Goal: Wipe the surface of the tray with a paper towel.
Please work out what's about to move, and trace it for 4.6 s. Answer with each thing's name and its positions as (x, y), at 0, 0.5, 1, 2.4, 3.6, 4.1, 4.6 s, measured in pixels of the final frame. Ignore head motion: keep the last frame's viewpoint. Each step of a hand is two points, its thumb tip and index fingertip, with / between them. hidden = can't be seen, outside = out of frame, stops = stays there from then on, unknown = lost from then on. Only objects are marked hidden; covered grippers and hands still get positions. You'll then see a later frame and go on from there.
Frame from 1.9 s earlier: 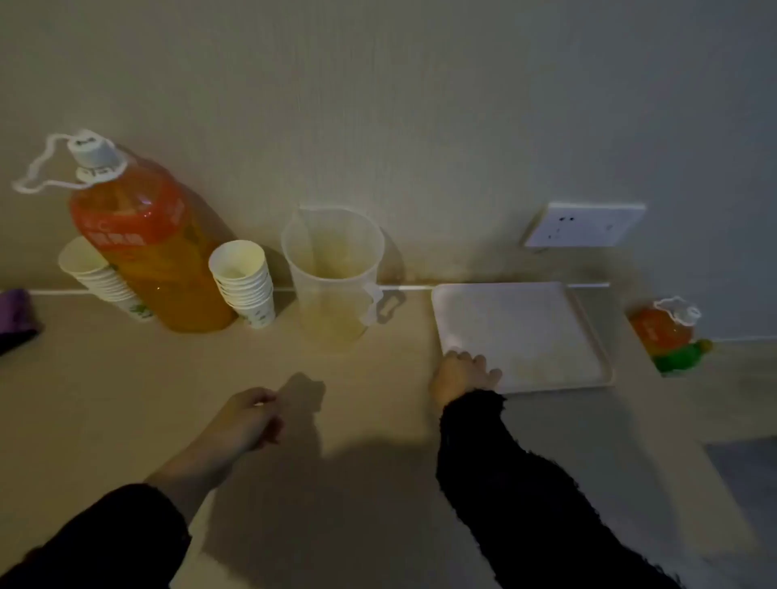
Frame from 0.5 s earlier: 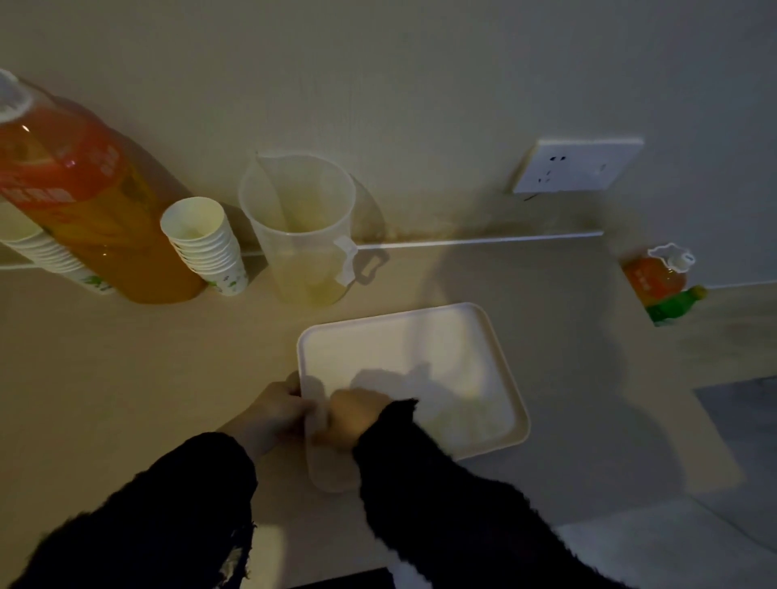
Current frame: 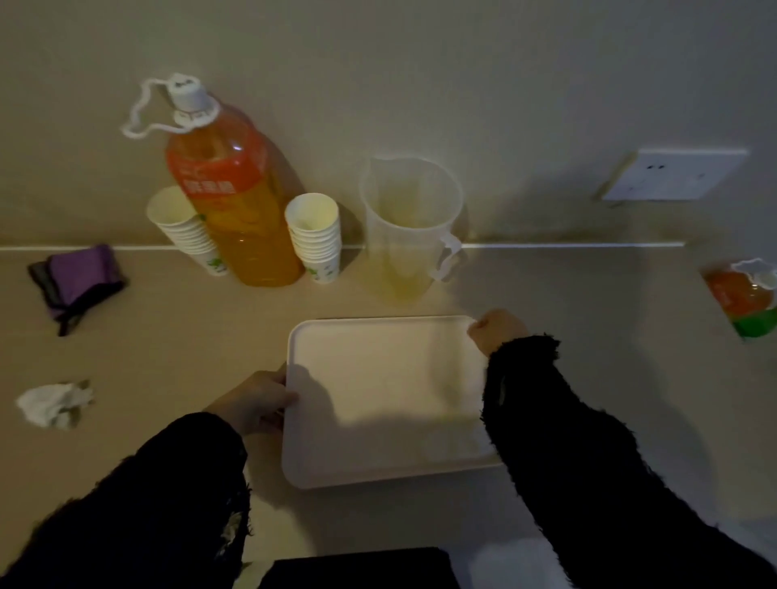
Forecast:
white rectangular tray: (391, 398) (315, 401) (295, 398) (252, 414) (291, 398) stops
crumpled white paper towel: (55, 404) (55, 404) (55, 404) (241, 345) (377, 408) (328, 434) (305, 433)
left hand: (298, 397)/(304, 388) (206, 408)/(217, 407) (204, 390)/(201, 395) (217, 347)/(220, 340) (185, 397)/(181, 402) (183, 405)/(192, 394) (183, 403)/(195, 390)
right hand: (474, 335)/(478, 347) (409, 365)/(419, 382) (401, 377)/(399, 383) (249, 340)/(243, 342) (382, 405)/(392, 413) (329, 423)/(339, 432) (303, 424)/(312, 434)

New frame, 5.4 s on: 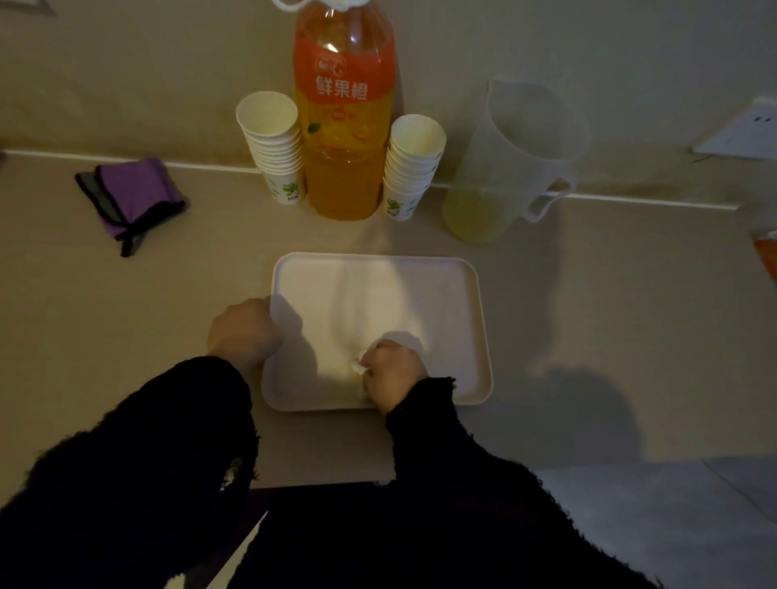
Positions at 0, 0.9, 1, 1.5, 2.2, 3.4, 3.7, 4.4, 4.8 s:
white rectangular tray: (376, 330) (376, 331) (376, 330) (375, 331) (375, 330) (375, 346) stops
crumpled white paper towel: (362, 367) (399, 323) (405, 322) (423, 331) (390, 282) (465, 417) (378, 418) (354, 288) (356, 257)
left hand: (274, 329)/(271, 323) (278, 328)/(277, 326) (275, 331)/(275, 327) (278, 328)/(280, 322) (281, 324)/(279, 321) (284, 334)/(276, 327) (281, 336)/(276, 330) (286, 300)/(284, 313) (358, 283)/(356, 282)
right hand: (370, 368)/(365, 360) (399, 330)/(397, 319) (405, 331)/(403, 318) (433, 332)/(423, 322) (402, 294)/(408, 282) (474, 398)/(479, 400) (397, 386)/(405, 365) (358, 311)/(361, 299) (363, 279)/(358, 273)

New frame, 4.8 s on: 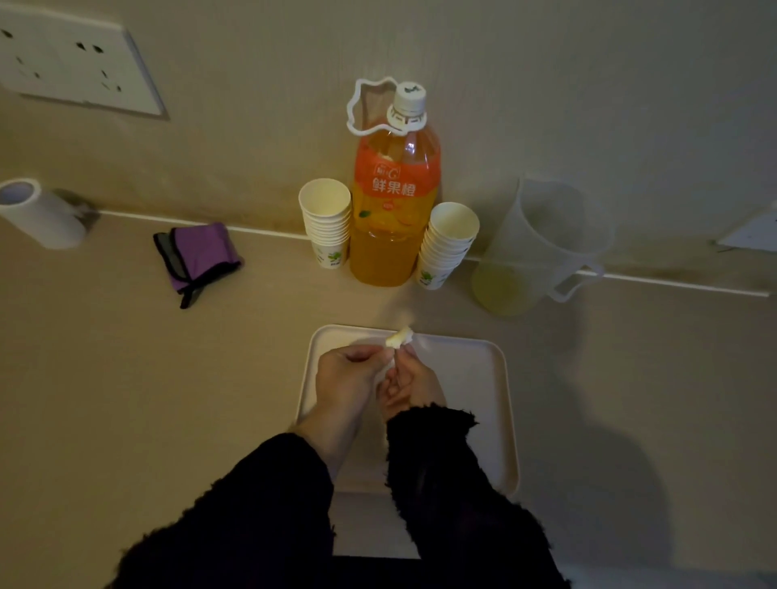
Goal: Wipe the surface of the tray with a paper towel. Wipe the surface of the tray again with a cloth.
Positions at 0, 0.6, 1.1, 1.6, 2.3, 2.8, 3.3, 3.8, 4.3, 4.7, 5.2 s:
crumpled white paper towel: (399, 339) (388, 338) (390, 352) (309, 360) (214, 323) (138, 303) (58, 283) stops
purple and grey cloth: (197, 257) (197, 257) (197, 257) (197, 257) (197, 257) (197, 257) (196, 255) (235, 259) (442, 355) (443, 371) (390, 349)
left hand: (391, 351)/(390, 350) (378, 342)/(382, 339) (400, 357)/(387, 361) (312, 364)/(308, 367) (222, 325)/(218, 330) unknown
right hand: (395, 347)/(391, 340) (387, 348)/(389, 339) (391, 350)/(393, 360) (443, 341)/(437, 344) (461, 345)/(465, 339) (366, 328)/(364, 332) (370, 327)/(368, 334) (332, 315)/(330, 313) (456, 329)/(457, 318) (428, 404)/(443, 360) (382, 375)/(399, 337)

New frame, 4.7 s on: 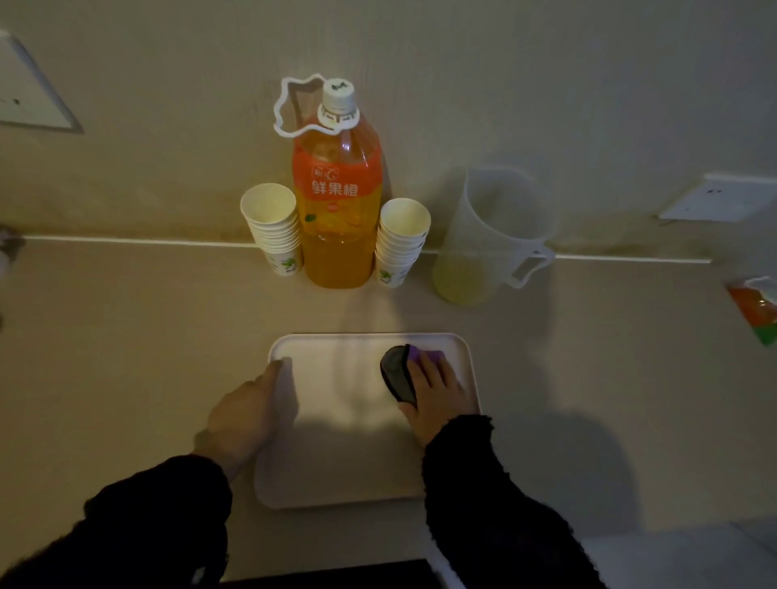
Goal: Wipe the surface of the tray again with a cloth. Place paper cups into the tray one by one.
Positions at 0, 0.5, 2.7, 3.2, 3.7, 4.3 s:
white rectangular tray: (369, 417) (375, 414) (375, 433) stops
purple and grey cloth: (410, 369) (354, 353) (342, 382) (275, 376) (176, 272) (160, 267)
left hand: (284, 400)/(279, 355) (276, 407)/(271, 340) (255, 367)/(256, 396) (272, 342)/(285, 346) (175, 290)/(164, 246) (220, 316)/(199, 275)
right hand: (399, 404)/(410, 358) (348, 381)/(364, 339) (327, 371)/(331, 345) (304, 330)/(273, 344) (313, 320)/(305, 319) (369, 246)/(411, 226)

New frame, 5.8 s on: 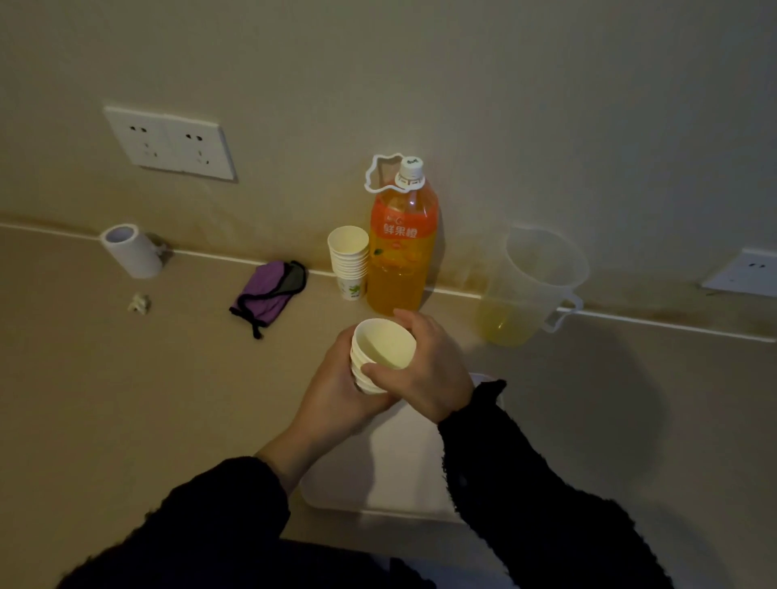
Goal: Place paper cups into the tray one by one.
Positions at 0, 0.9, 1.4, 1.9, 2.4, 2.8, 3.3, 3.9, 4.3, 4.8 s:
stack of paper cups: (376, 368) (291, 364) (258, 377) (267, 379) (330, 386) (359, 408) (328, 403) (325, 404) (345, 396) (399, 411)
white printed paper cup: (384, 347) (382, 352) (339, 363) stops
white printed paper cup: hidden hidden hidden hidden (332, 366) (377, 365) (404, 372) (385, 363) (392, 361) (392, 361)
left hand: (410, 392)/(383, 330) (323, 374)/(288, 334) (288, 388)/(255, 348) (297, 394)/(265, 349) (362, 407)/(333, 353) (386, 426)/(366, 369) (360, 423)/(328, 370) (356, 422)/(323, 369) (374, 420)/(342, 355) (427, 432)/(407, 366)
right hand: (363, 365)/(393, 306) (368, 363)/(397, 323) (329, 377)/(348, 331) (330, 394)/(347, 331) (327, 401)/(340, 336) (371, 376)/(387, 316) (393, 392)/(416, 342) (375, 382)/(396, 333) (387, 358)/(420, 322) (399, 398)/(413, 351)

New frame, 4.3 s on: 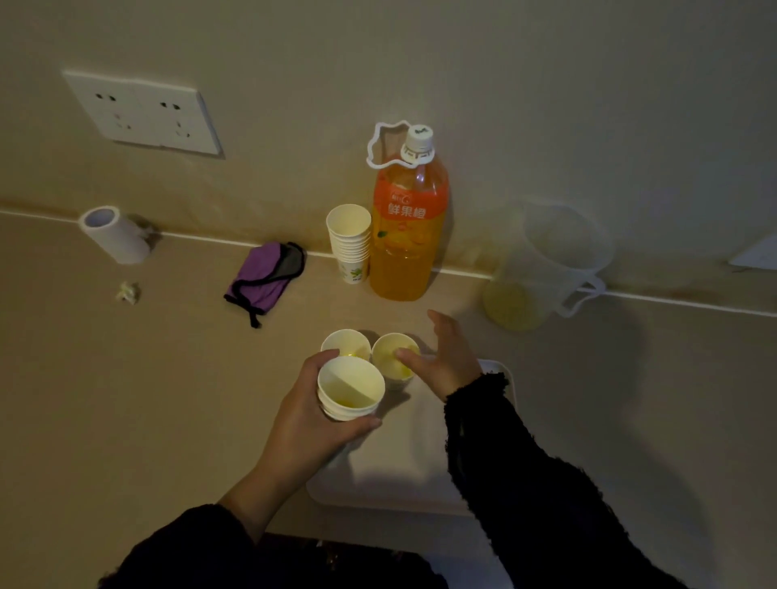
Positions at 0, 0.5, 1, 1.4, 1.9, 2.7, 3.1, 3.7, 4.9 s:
stack of paper cups: (350, 400) (408, 411) (409, 427) (390, 429) (385, 426) (401, 417) (440, 417) (428, 432) (391, 421)
white printed paper cup: hidden (434, 381) (455, 382) (482, 366) (455, 362) (459, 366) (473, 361) stops
white printed paper cup: hidden hidden hidden hidden hidden hidden (448, 399) (443, 385) (497, 372)
left hand: (383, 426)/(345, 353) (438, 433)/(416, 362) (446, 435)/(428, 381) (417, 439)/(401, 389) (414, 439)/(395, 385) (433, 435)/(410, 374) (467, 451)/(452, 374) (473, 431)/(454, 380) (422, 440)/(396, 367)
right hand: (393, 350)/(427, 309) (409, 398)/(421, 344) (432, 378)/(459, 336) (460, 378)/(487, 329) (437, 379)/(460, 332) (457, 354)/(465, 351) (469, 386)/(470, 392) (435, 416)/(442, 368) (483, 389)/(516, 350)

